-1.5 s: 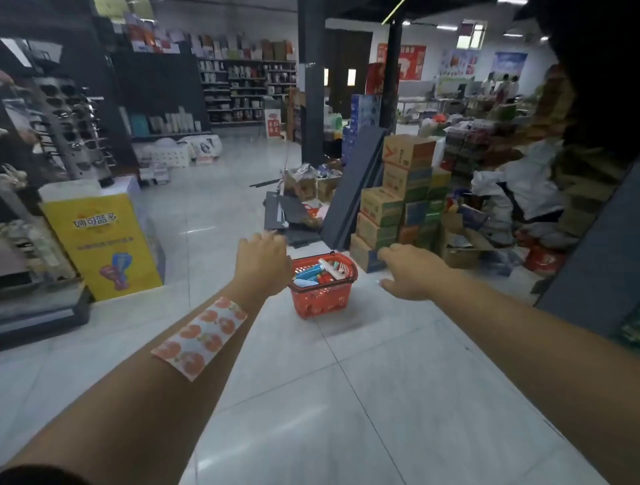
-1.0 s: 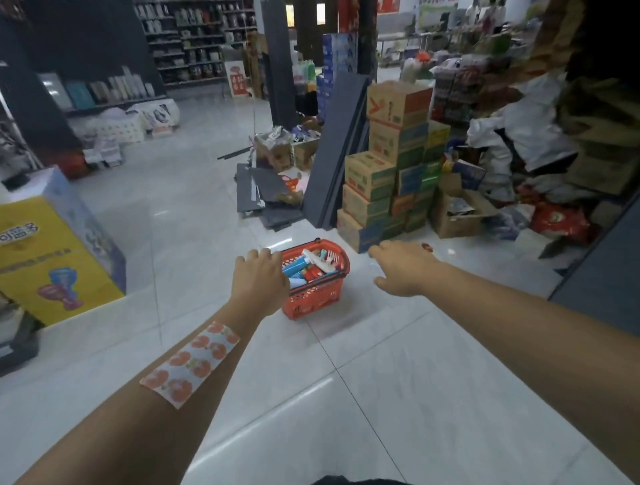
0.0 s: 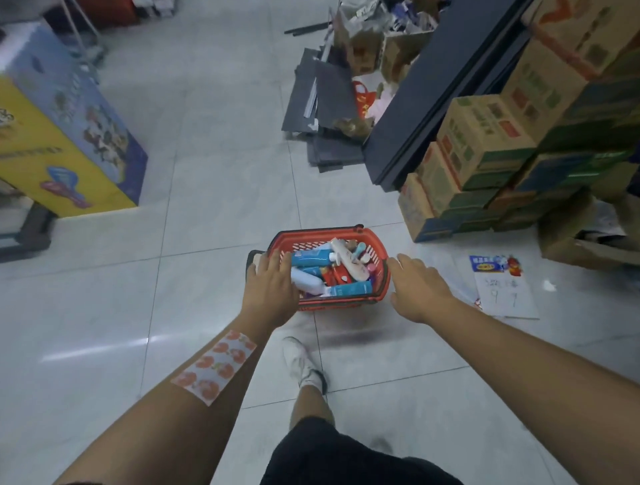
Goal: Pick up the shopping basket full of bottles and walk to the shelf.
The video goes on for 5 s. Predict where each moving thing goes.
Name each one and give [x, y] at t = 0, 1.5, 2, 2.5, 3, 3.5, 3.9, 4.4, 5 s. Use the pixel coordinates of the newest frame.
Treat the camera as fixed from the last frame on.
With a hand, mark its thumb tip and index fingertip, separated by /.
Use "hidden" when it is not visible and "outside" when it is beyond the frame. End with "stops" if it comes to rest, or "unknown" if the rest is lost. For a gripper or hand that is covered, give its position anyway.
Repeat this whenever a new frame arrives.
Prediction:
red shopping basket: [326, 270] [325, 277] [324, 288] [313, 260] [270, 329] outside outside outside outside
left hand: [296, 283]/[285, 253] [278, 262]/[269, 267] [269, 267]/[261, 274] [208, 271]/[197, 282] [173, 477]/outside outside outside outside unknown
right hand: [389, 293]/[388, 261] [376, 255]/[385, 261] [378, 255]/[386, 263] [377, 190]/[385, 196] [301, 222]/[313, 224] [94, 382]/[111, 368] outside outside unknown

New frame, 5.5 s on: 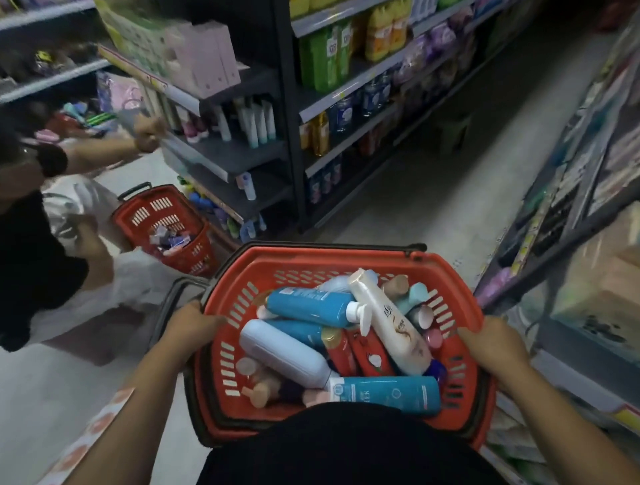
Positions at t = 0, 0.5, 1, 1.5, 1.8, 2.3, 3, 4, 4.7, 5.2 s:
red shopping basket: [340, 342] [336, 150] [422, 96] [476, 45] [489, 7] outside outside outside [587, 17] [556, 69]
left hand: [226, 318]/[217, 311] [271, 185]/[261, 183] [342, 136]/[337, 132] [399, 100]/[392, 101] [424, 70]/[415, 72] [469, 46]/[460, 50] [534, 23]/[525, 28] [569, 36]/[566, 36] [573, 60]/[573, 65] [544, 105]/[546, 107]
right hand: [461, 328]/[467, 332] [432, 238]/[438, 247] [480, 186]/[486, 192] [519, 143]/[523, 150] [525, 111]/[527, 118] [552, 85]/[554, 92] [596, 64]/[594, 71] [567, 74]/[560, 76] [537, 96]/[530, 97] [523, 134]/[519, 134]

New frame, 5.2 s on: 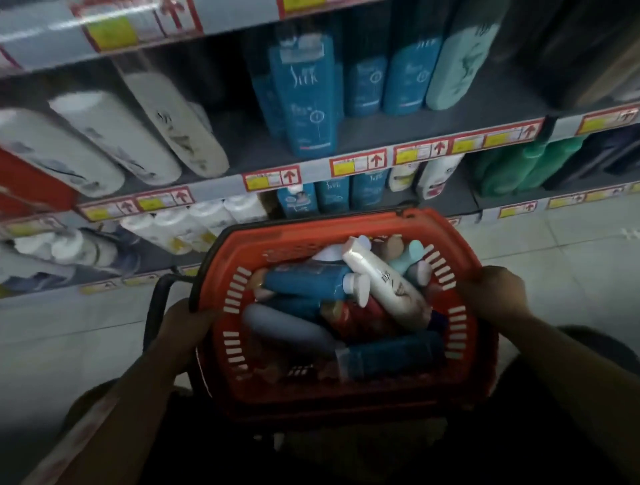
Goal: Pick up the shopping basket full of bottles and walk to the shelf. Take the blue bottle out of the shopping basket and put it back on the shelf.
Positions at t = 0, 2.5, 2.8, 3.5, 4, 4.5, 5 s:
red shopping basket: [342, 315] [378, 288] stops
blue pump bottle: [308, 280] [308, 280] [308, 280] [308, 280] [358, 272] [366, 260] [366, 255]

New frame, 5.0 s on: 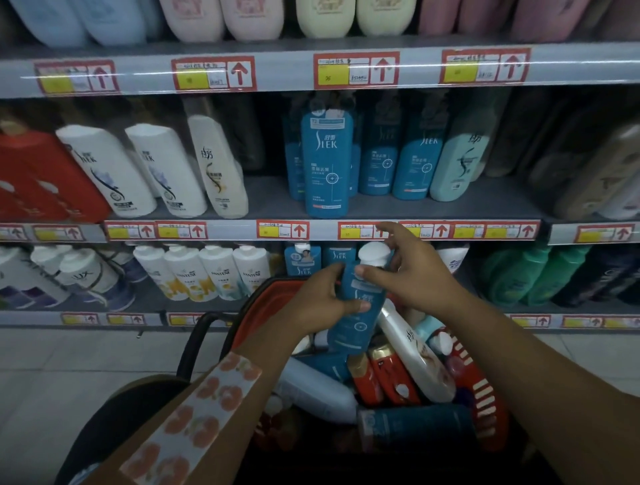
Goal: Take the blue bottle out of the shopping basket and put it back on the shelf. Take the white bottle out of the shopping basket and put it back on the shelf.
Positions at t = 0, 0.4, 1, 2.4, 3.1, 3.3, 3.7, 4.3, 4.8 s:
blue pump bottle: [358, 305] [378, 292] [383, 271] [381, 160] [382, 163] [384, 155] stops
white shampoo bottle: [417, 355] [417, 355] [417, 355] [417, 355] [417, 355] [417, 355] [417, 355] [416, 333] [433, 316]
left hand: [370, 303]/[364, 272] [378, 279]/[373, 256] [380, 278]/[370, 248] [365, 227]/[361, 198] [361, 231]/[353, 198] [366, 250]/[361, 214] [386, 310]/[387, 268] [396, 305]/[384, 302] [416, 283]/[409, 267]
right hand: [357, 269]/[370, 232] [363, 262]/[372, 241] [376, 236]/[375, 231] [389, 149]/[387, 140] [406, 154]/[416, 150] [417, 196]/[421, 188] [411, 312]/[397, 287] [420, 380]/[408, 323] [428, 365]/[434, 336]

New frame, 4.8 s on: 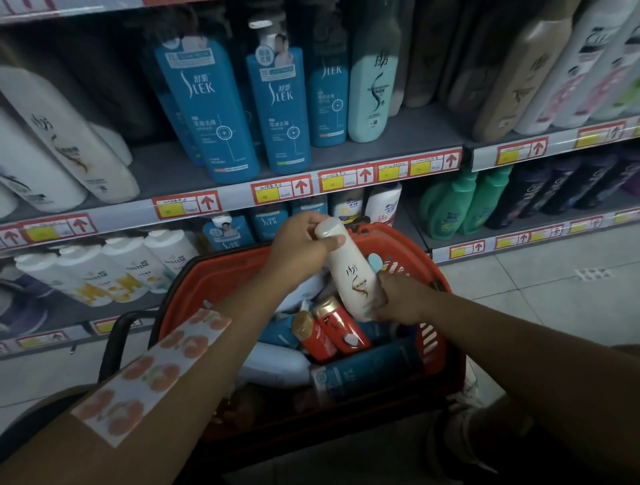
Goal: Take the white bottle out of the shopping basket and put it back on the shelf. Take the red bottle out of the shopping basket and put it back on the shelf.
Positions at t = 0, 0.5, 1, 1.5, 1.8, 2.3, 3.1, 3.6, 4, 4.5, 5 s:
white shampoo bottle: [351, 272] [349, 209] [416, 110] [439, 84] [436, 73] [435, 71] [429, 79] stops
left hand: [341, 238]/[333, 221] [360, 152]/[354, 125] [445, 24]/outside [453, 50]/[465, 1] [440, 55]/[445, 7] [442, 55]/[445, 24] [417, 130]/[437, 61] [318, 241]/[295, 190] [296, 324]/[280, 278] [293, 345]/[297, 302] [307, 328]/[310, 322]
right hand: [369, 316]/[374, 285] [347, 267]/[348, 256] [386, 184]/[413, 161] [401, 152]/[431, 132] [403, 137]/[435, 115] [395, 128]/[428, 119] [409, 150]/[441, 116] [380, 222]/[385, 171] [354, 328]/[339, 282] [348, 347]/[328, 322] [335, 352]/[316, 315]

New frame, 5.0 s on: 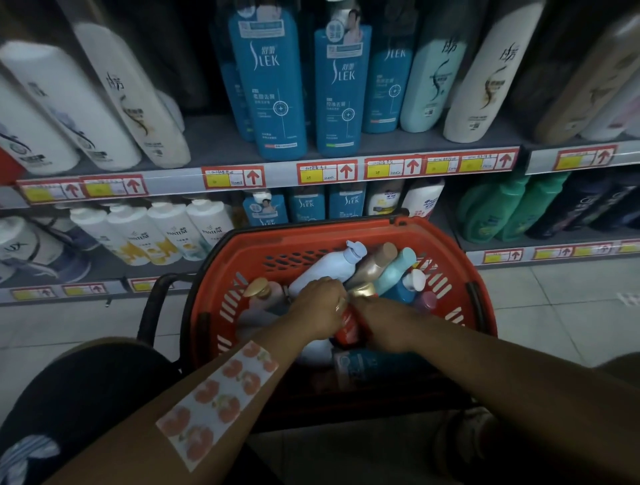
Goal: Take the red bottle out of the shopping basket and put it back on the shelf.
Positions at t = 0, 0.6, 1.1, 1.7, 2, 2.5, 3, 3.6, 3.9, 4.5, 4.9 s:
red bottle with gold cap: [346, 322] [364, 301] [358, 282] [325, 242] [244, 180] hidden hidden hidden hidden hidden hidden
left hand: [335, 312]/[338, 307] [349, 283]/[377, 260] [349, 260]/[354, 230] [313, 207]/[320, 172] [218, 119]/[210, 44] unknown
right hand: [360, 339]/[345, 301] [349, 331]/[341, 308] [338, 315]/[350, 266] [319, 293]/[324, 248] [244, 259]/[256, 194] unknown

